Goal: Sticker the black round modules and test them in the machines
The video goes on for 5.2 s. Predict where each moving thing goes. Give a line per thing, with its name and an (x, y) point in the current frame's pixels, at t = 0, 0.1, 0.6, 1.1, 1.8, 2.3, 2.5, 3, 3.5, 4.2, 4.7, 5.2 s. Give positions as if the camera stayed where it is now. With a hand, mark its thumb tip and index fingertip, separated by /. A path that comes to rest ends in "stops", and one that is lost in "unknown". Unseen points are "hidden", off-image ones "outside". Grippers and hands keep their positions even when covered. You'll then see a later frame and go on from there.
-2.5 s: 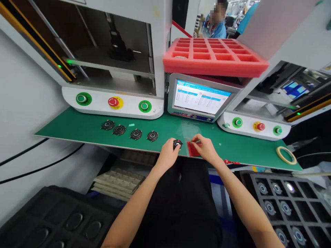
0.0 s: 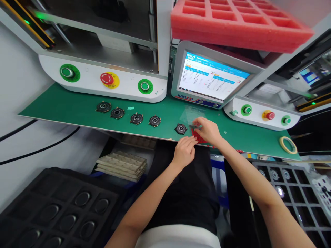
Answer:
black round module: (49, 213) (49, 213) (49, 213) (50, 211) (46, 218) (106, 188) (167, 196) (194, 198) (194, 197) (186, 179) (193, 183) (203, 193)
small red sticker: (194, 125) (197, 127) (197, 164) (196, 167) (196, 168) (187, 186) (186, 204) (197, 202) (195, 199) (180, 168) (189, 177) (198, 187)
left hand: (191, 146)/(200, 142) (192, 145)/(200, 142) (118, 179)/(124, 179) (61, 207)/(51, 206) (60, 211)/(54, 206) (114, 195)/(103, 172) (175, 207)/(169, 176) (194, 205)/(197, 180) (195, 204)/(198, 182) (180, 172)/(189, 166) (187, 175)/(191, 179) (199, 193)/(203, 187)
right hand: (197, 129)/(193, 125) (198, 128)/(196, 123) (197, 163)/(202, 157) (196, 166)/(200, 160) (197, 166)/(200, 162) (188, 183)/(194, 174) (185, 199)/(194, 187) (197, 200)/(206, 191) (194, 197)/(204, 189) (211, 176)/(215, 171) (206, 180)/(213, 180) (199, 188)/(196, 178)

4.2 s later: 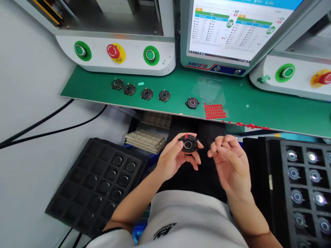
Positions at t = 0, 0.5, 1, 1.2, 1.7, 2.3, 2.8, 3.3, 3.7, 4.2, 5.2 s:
black round module: (192, 103) (192, 103) (192, 103) (192, 103) (192, 103) (192, 103) (192, 103) (191, 102) (192, 105) (198, 87) (209, 93)
black round module: (189, 144) (196, 148) (205, 157) (207, 160) (209, 158) (204, 161) (215, 142) (224, 138) (224, 142) (235, 102) (224, 95)
small red sticker: (186, 137) (194, 145) (204, 155) hidden hidden hidden hidden hidden hidden hidden hidden
left hand: (185, 140)/(196, 136) (192, 143)/(198, 148) (204, 160)/(210, 156) (207, 163)/(215, 153) (209, 161)/(218, 151) (203, 146)/(211, 160) (200, 120)/(209, 129) (192, 109)/(194, 102) (191, 108)/(194, 101) (207, 92)/(203, 92) outside
right hand: (220, 146)/(226, 142) (214, 150)/(222, 151) (205, 156)/(201, 146) (203, 158)/(203, 151) (209, 155)/(203, 152) (200, 174)/(219, 153) (207, 153)/(226, 146) (217, 146)/(230, 142) (217, 147)/(227, 146) (226, 103)/(229, 97) outside

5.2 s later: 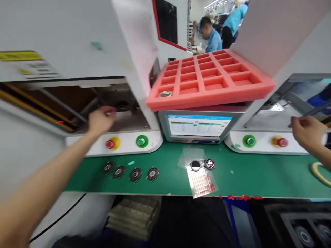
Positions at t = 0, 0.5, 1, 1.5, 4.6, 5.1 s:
black round module: (122, 105) (141, 124) (161, 144) (181, 165) (178, 169) (178, 169)
black round module: hidden hidden (302, 105) (237, 170) (234, 169) (234, 169)
right hand: (289, 114)/(290, 124) (265, 99)/(266, 98) (291, 109)/(303, 104) (235, 173)/(233, 165) (275, 87)/(273, 98) (272, 87)/(271, 88)

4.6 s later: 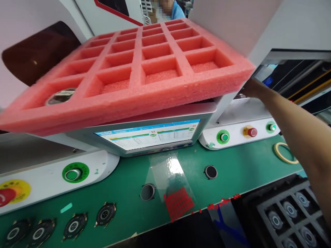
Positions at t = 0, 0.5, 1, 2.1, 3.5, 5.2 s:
black round module: (147, 192) (147, 192) (150, 191) outside hidden hidden
right hand: (244, 72)/(242, 85) (242, 73)/(240, 73) (163, 161)/(165, 154) unknown

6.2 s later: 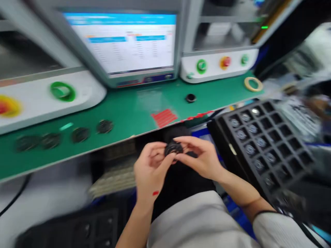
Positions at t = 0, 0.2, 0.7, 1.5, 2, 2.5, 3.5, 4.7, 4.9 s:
black round module: (174, 149) (199, 152) (268, 123) (266, 124) stops
black round module: (191, 98) (191, 98) (191, 98) (191, 96) (171, 152) (171, 160) (175, 170) (178, 164) (173, 157)
small red sticker: (156, 194) (175, 185) (171, 173) (148, 185) (146, 192) (150, 206) hidden hidden hidden
small red sticker: hidden hidden hidden hidden (170, 146) (178, 155) (183, 167) (190, 157) (184, 159)
left hand: (175, 152)/(168, 146) (190, 153)/(187, 148) (185, 144)/(185, 145) (164, 151)/(164, 155) (168, 151)/(169, 147) (168, 166)/(166, 159) (173, 174)/(173, 167) (173, 169)/(170, 161) (166, 158)/(162, 153)
right hand: (174, 160)/(173, 142) (203, 154)/(197, 143) (264, 122)/(266, 121) (187, 100)/(190, 90) (171, 167)/(169, 134) (182, 160)/(185, 160) (185, 168)/(193, 171) (194, 166)/(204, 185) (194, 169)/(199, 187)

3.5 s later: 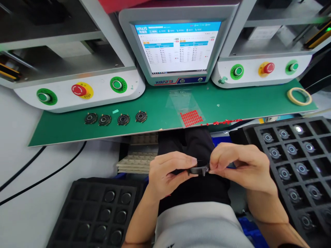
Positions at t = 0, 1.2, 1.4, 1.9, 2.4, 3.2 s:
black round module: (199, 169) (202, 164) (198, 156) (180, 130) (192, 137) (327, 168)
small red sticker: hidden hidden hidden hidden (168, 181) (187, 176)
small red sticker: (208, 169) (215, 161) (209, 161) (175, 175) (172, 175) (189, 171)
left hand: (196, 172)/(198, 165) (197, 168)/(198, 159) (191, 156)/(190, 151) (179, 135)/(174, 134) (191, 140)/(186, 135) (207, 142)/(208, 146)
right hand: (210, 170)/(219, 175) (218, 171)/(228, 192) (218, 174)/(221, 192) (174, 187)/(193, 186) (204, 150)/(212, 146) outside

